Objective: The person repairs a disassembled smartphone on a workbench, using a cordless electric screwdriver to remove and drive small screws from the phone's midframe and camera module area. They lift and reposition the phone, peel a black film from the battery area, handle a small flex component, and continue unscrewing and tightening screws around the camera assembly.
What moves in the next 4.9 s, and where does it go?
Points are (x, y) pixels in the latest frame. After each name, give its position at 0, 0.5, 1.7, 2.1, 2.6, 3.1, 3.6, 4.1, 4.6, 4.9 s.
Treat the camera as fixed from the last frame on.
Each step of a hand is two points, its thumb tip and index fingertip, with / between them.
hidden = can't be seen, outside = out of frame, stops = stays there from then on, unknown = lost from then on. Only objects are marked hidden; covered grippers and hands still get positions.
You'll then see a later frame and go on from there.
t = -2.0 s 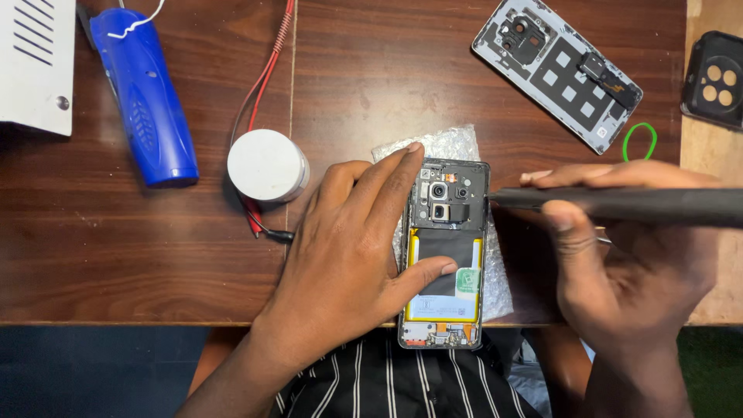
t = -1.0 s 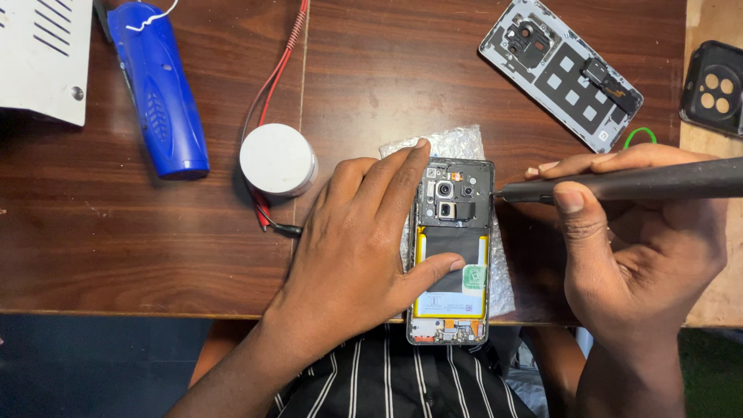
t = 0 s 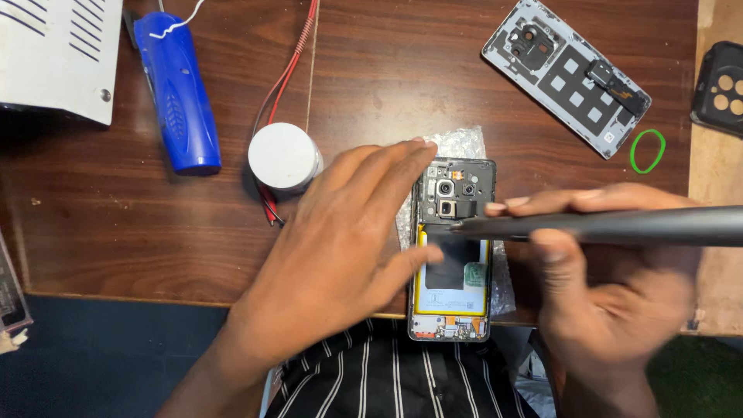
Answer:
opened smartphone with exposed battery: (452, 250) (443, 251) (446, 250) (451, 250) (451, 250) (450, 250) (448, 253) (463, 253) (495, 371) (517, 392)
gray electric screwdriver: (615, 228) (566, 216) (548, 158) (512, 167) stops
left hand: (438, 255)/(426, 145) (441, 265)/(416, 138) (436, 263)/(419, 202) (437, 263)/(417, 201) (438, 263)/(418, 188) (437, 260)/(419, 188) (436, 257)/(423, 188) (436, 244)/(431, 176) (471, 331)/(487, 329) (490, 368)/(498, 362)
right hand: (548, 228)/(596, 202) (489, 217)/(531, 190) (531, 176)/(557, 143) (506, 175)/(516, 165) (476, 164)/(516, 170) (473, 163)/(510, 169) (482, 170)/(492, 163) (535, 173)/(524, 158) (570, 307)/(535, 272) (544, 340)/(525, 308)

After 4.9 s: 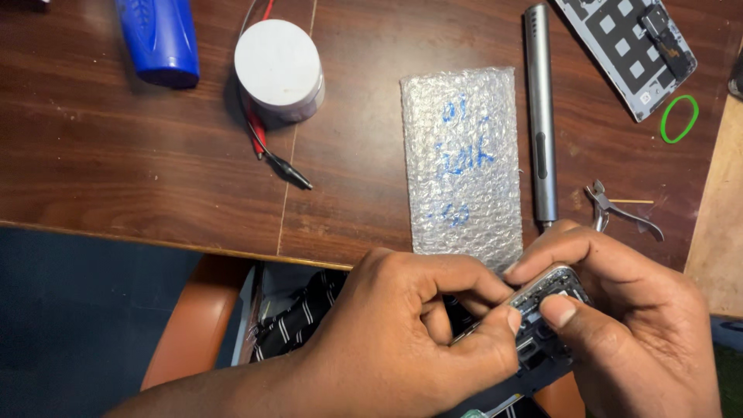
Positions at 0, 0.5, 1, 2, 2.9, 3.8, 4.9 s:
opened smartphone with exposed battery: (522, 360) (532, 372) (534, 377) (492, 358) (466, 370) (449, 368) (467, 378)
left hand: (508, 333)/(513, 327) (519, 350)/(493, 368) (518, 352)/(486, 370) (481, 304)/(466, 327) (518, 311)/(511, 291) (499, 301)/(483, 291) (515, 337)/(504, 313)
right hand: (553, 308)/(535, 274) (561, 323)/(534, 297) (559, 323)/(529, 305) (542, 274)/(512, 248) (506, 327)/(496, 305) (477, 337)/(481, 319) (511, 347)/(512, 365)

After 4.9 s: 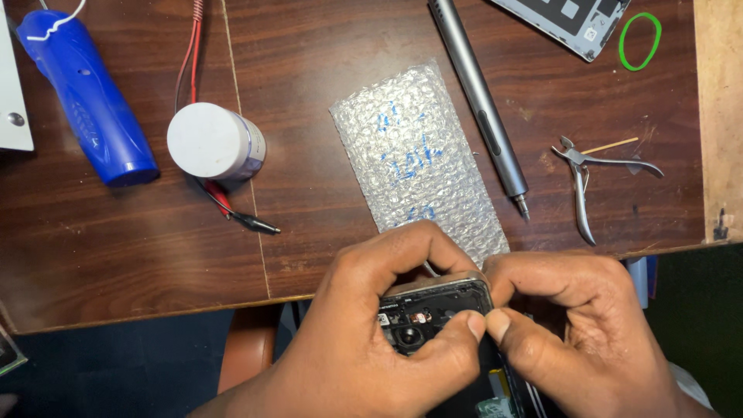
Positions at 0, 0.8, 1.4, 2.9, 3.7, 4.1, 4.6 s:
left hand: (477, 331)/(466, 308) (464, 334)/(462, 306) (466, 341)/(460, 310) (474, 334)/(469, 307) (487, 337)/(474, 324) (479, 328)/(476, 316) (477, 319)/(478, 317)
right hand: (508, 333)/(512, 352) (495, 336)/(482, 335) (497, 338)/(487, 344) (494, 345)/(477, 314) (484, 346)/(490, 350) (489, 355)/(484, 334) (487, 356)/(480, 322)

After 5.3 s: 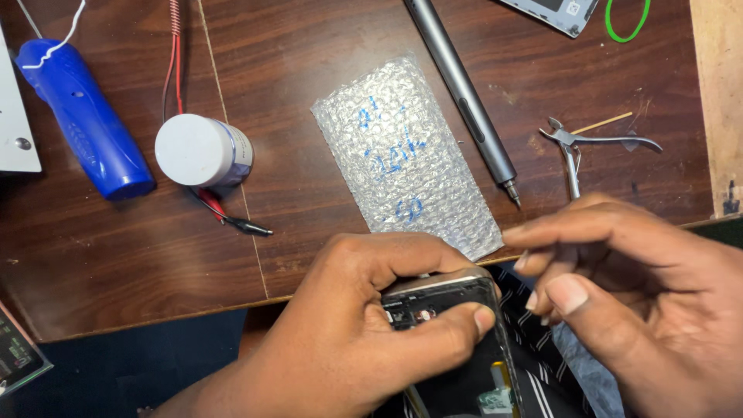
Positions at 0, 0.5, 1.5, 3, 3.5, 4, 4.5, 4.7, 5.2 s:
opened smartphone with exposed battery: (459, 372) (471, 377) (479, 371) (485, 361) (462, 314) (424, 232) (413, 227) stops
left hand: (479, 324)/(483, 321) (505, 336)/(508, 325) (503, 322)/(492, 328) (436, 294)/(488, 279) (406, 247)/(423, 182) (420, 202)/(414, 171) (412, 204)/(414, 169) (407, 207)/(416, 166) (407, 215)/(420, 169)
right hand: (550, 279)/(525, 245) (532, 294)/(516, 273) (525, 281)/(515, 267) (546, 265)/(536, 253) (521, 192)/(498, 180) (420, 124)/(414, 123) (429, 84)/(426, 76) (469, 161)/(465, 144) (456, 226)/(446, 192)

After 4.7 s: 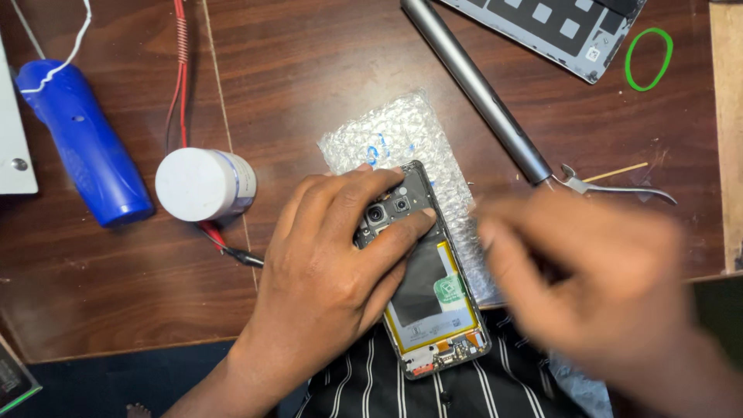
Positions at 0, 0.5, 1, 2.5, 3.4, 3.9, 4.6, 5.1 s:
left hand: (413, 252)/(425, 212) (413, 257)/(428, 214) (409, 258)/(426, 211) (413, 252)/(427, 214) (403, 241)/(406, 213) (390, 242)/(400, 208) (416, 255)/(416, 223) (411, 266)/(419, 224)
right hand: (482, 218)/(479, 201) (462, 269)/(454, 236) (461, 278)/(449, 234) (421, 324)/(435, 266) (506, 261)/(505, 242) (463, 309)/(466, 287) (482, 273)/(469, 234) (468, 281)/(441, 231)

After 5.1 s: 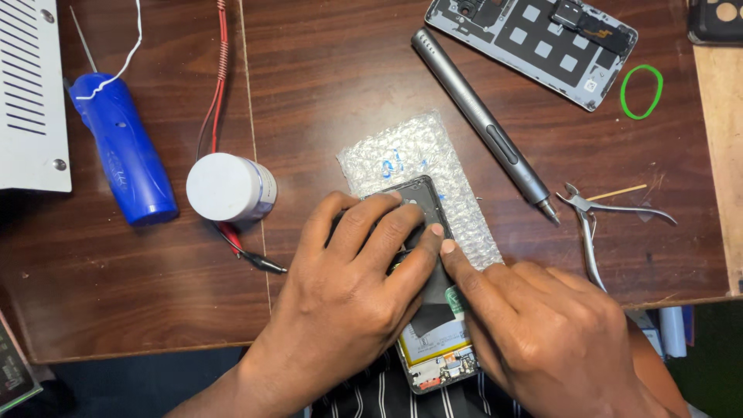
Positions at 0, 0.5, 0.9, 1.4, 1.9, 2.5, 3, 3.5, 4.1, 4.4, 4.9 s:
gray electric screwdriver: (484, 124) (482, 123) (516, 97) (625, 140) (617, 143) (589, 151) (573, 132) (564, 134) (570, 132) (568, 133) (562, 130)
right hand: (476, 294)/(451, 242) (530, 198)/(532, 161) (542, 167)/(563, 145) (579, 156)/(618, 112) (553, 168)/(595, 115) (527, 175)/(552, 130) (506, 155)/(530, 117) (499, 153)/(525, 121) (504, 155)/(530, 123) (500, 154)/(532, 123) (455, 177)/(487, 123)

